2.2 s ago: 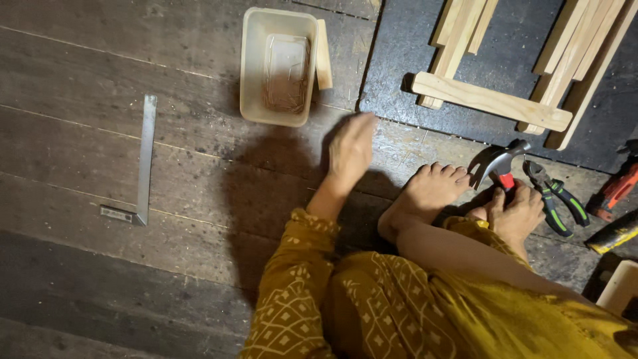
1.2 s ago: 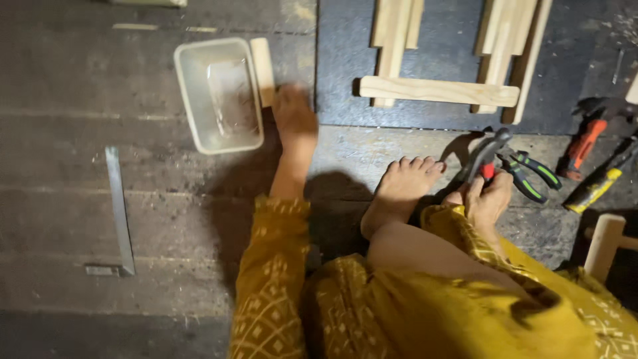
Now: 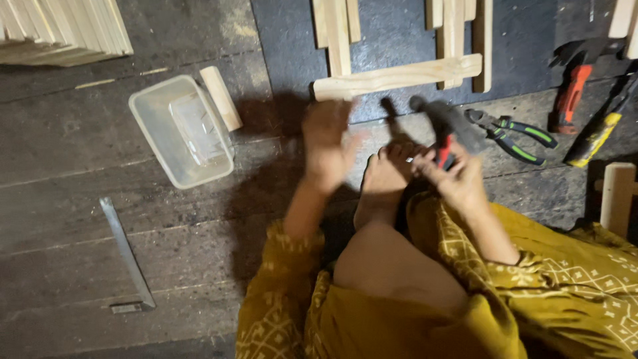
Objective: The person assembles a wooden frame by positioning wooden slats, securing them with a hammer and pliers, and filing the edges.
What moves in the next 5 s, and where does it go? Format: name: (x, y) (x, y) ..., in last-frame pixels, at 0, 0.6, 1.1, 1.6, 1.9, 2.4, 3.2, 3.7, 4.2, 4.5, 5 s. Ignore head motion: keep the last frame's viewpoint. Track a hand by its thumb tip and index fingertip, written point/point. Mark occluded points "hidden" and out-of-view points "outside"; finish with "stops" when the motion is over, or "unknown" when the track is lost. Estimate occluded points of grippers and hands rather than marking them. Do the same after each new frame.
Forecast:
claw hammer with red and black handle: (446, 143) (467, 137) (511, 132) (545, 71) (555, 76) (520, 75) (534, 94) (540, 100) stops
rounded wooden cross slat: (398, 77) (400, 78) (395, 79) (395, 78) (402, 76) (413, 74) (397, 82) stops
wooden frame of slats: (393, 30) (393, 30) (393, 30) (393, 30) outside outside outside outside outside stops
short wooden block: (221, 98) (221, 98) (221, 98) (221, 98) (221, 98) (221, 98) (221, 98) (221, 98) (270, 77) (306, 61) (382, 29)
long wooden slat: (483, 44) (483, 44) (483, 44) (483, 44) (483, 44) (483, 44) (483, 44) outside (479, 8) stops
small metal nail: (410, 160) (428, 154) hidden hidden hidden hidden hidden hidden hidden hidden hidden
left hand: (366, 140)/(365, 108) (336, 102)/(336, 78) (337, 101)/(331, 75) (334, 103)/(307, 69) (348, 67)/(344, 46) (408, 80)/(414, 63) (348, 54)/(306, 23) (342, 42)/(308, 30) (241, 96)/(210, 48) (230, 100)/(218, 62) (368, 26)/(342, 5)
right hand: (414, 164)/(424, 161) (436, 153)/(445, 158) (471, 150)/(481, 153) (503, 81)/(537, 78) (524, 86)/(538, 89) (502, 85)/(515, 88) (529, 99)/(564, 88) (438, 40)/(486, 8) (491, 63)/(514, 46) (508, 68)/(526, 52) (416, 58)/(430, 8)

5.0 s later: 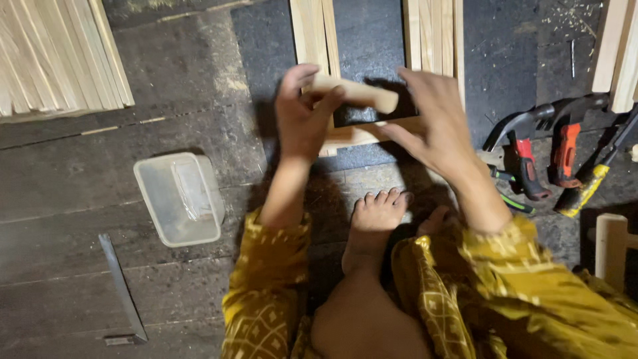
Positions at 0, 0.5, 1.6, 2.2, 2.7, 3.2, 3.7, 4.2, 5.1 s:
rounded wooden cross slat: (371, 133) (371, 133) (371, 133) (378, 131) (380, 132) (381, 130) (378, 131) (378, 133) (384, 126)
short wooden block: (354, 94) (363, 76) (384, 69) (378, 77) stops
left hand: (341, 91)/(317, 70) (360, 96)/(344, 62) (373, 66)/(385, 55) (297, 140)/(292, 130) (304, 138)/(312, 140) (305, 137)/(310, 137) (305, 141)/(309, 154) (304, 143)/(308, 150) (309, 132)/(305, 127)
right hand: (387, 121)/(399, 77) (382, 85)/(387, 64) (396, 76)/(415, 34) (450, 117)/(459, 106) (447, 117)/(454, 111) (448, 114)/(455, 107) (459, 116)/(456, 109) (458, 110)/(457, 108) (461, 111)/(460, 105)

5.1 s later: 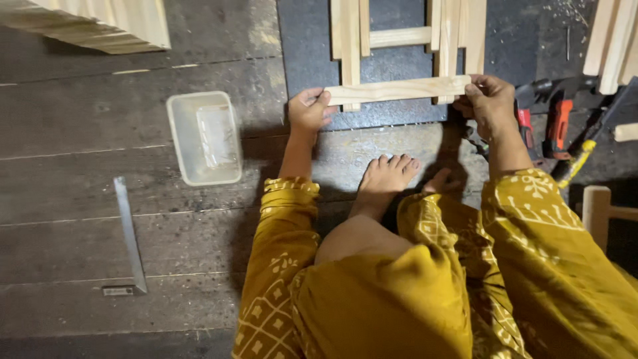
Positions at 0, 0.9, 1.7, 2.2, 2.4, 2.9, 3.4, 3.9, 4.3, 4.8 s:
rounded wooden cross slat: (397, 91) (395, 91) (389, 91) (397, 89) (396, 89) (392, 90) (391, 88) (378, 80) (392, 59) (395, 58)
wooden frame of slats: (397, 35) (397, 35) (397, 35) (397, 35) (397, 35) (397, 9) (397, 0) (405, 0) (438, 8) (435, 10)
long wooden slat: (476, 40) (476, 40) (476, 40) (476, 40) (476, 40) (478, 33) (494, 20) (526, 35) stops
chisel with yellow and black handle: (592, 138) (592, 138) (592, 138) (592, 138) (592, 138) (592, 138) (592, 138) (590, 130) (597, 112) (497, 72)
left hand: (328, 91)/(323, 89) (329, 94)/(325, 91) (407, 27)/(422, 18) (401, 99)/(388, 87) (401, 103)/(384, 90) (396, 100)/(381, 97) (397, 98)/(382, 88) (392, 81)/(371, 81) (411, 64)/(390, 59) outside
right hand: (467, 83)/(466, 79) (466, 90)/(462, 87) (421, 97)/(417, 72) (525, 136)/(538, 133) (513, 137)/(530, 128) (459, 51)/(477, 17) (442, 56)/(464, 22) (558, 151)/(591, 145) (582, 125)/(597, 117) (520, 74)/(514, 74)

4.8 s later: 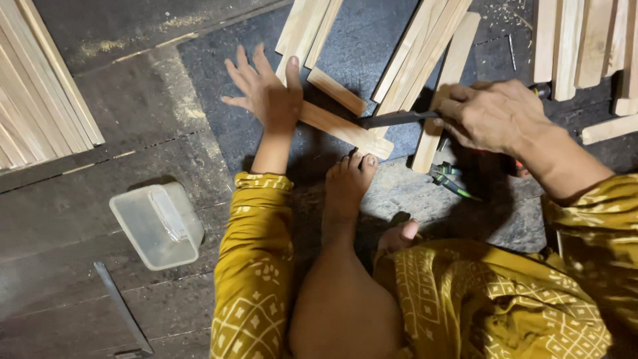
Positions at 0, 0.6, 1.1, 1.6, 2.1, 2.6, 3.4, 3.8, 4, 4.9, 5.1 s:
rounded wooden cross slat: (321, 120) (324, 119) (326, 120) (326, 116) (317, 129) (314, 117) (312, 124) (314, 126) (314, 138) (315, 145) (314, 146)
wooden frame of slats: (361, 48) (365, 44) (369, 41) (366, 40) (354, 44) (343, 46) (337, 45) (342, 42) stops
chisel with yellow and black handle: (431, 116) (427, 112) (419, 115) (423, 108) (414, 124) (411, 116) (413, 124) (416, 124) (440, 151) (408, 180) (404, 173)
left hand: (290, 58)/(262, 44) (280, 59)/(271, 54) (280, 60)/(274, 55) (310, 76)/(300, 69) (348, 146)/(336, 120) (333, 135)/(322, 123) (335, 143)/(322, 107) (324, 121)/(324, 115) (319, 137)/(320, 127) (321, 158)/(311, 142) (325, 156)/(310, 143)
right hand: (453, 119)/(451, 113) (429, 112)/(448, 101) (419, 122)/(424, 94) (423, 121)/(435, 83) (432, 139)/(433, 118) (418, 135)/(437, 124) (415, 132)/(418, 107) (434, 133)/(445, 122) (436, 171)/(454, 169) (404, 193)/(418, 188) (400, 186)/(415, 177)

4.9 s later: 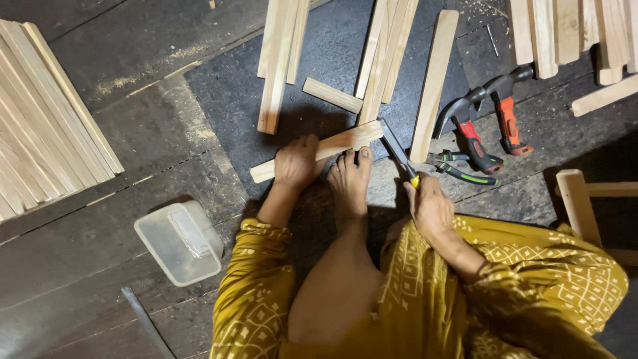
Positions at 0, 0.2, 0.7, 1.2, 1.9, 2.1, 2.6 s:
chisel with yellow and black handle: (410, 173) (405, 167) (410, 162) (404, 155) (404, 156) (405, 153) (400, 157)
right hand: (407, 185)/(420, 179) (403, 179)/(416, 169) (417, 182)/(423, 173) (416, 173)/(418, 165) (413, 180)/(418, 169) (416, 175)/(420, 166) (402, 176)/(412, 169)

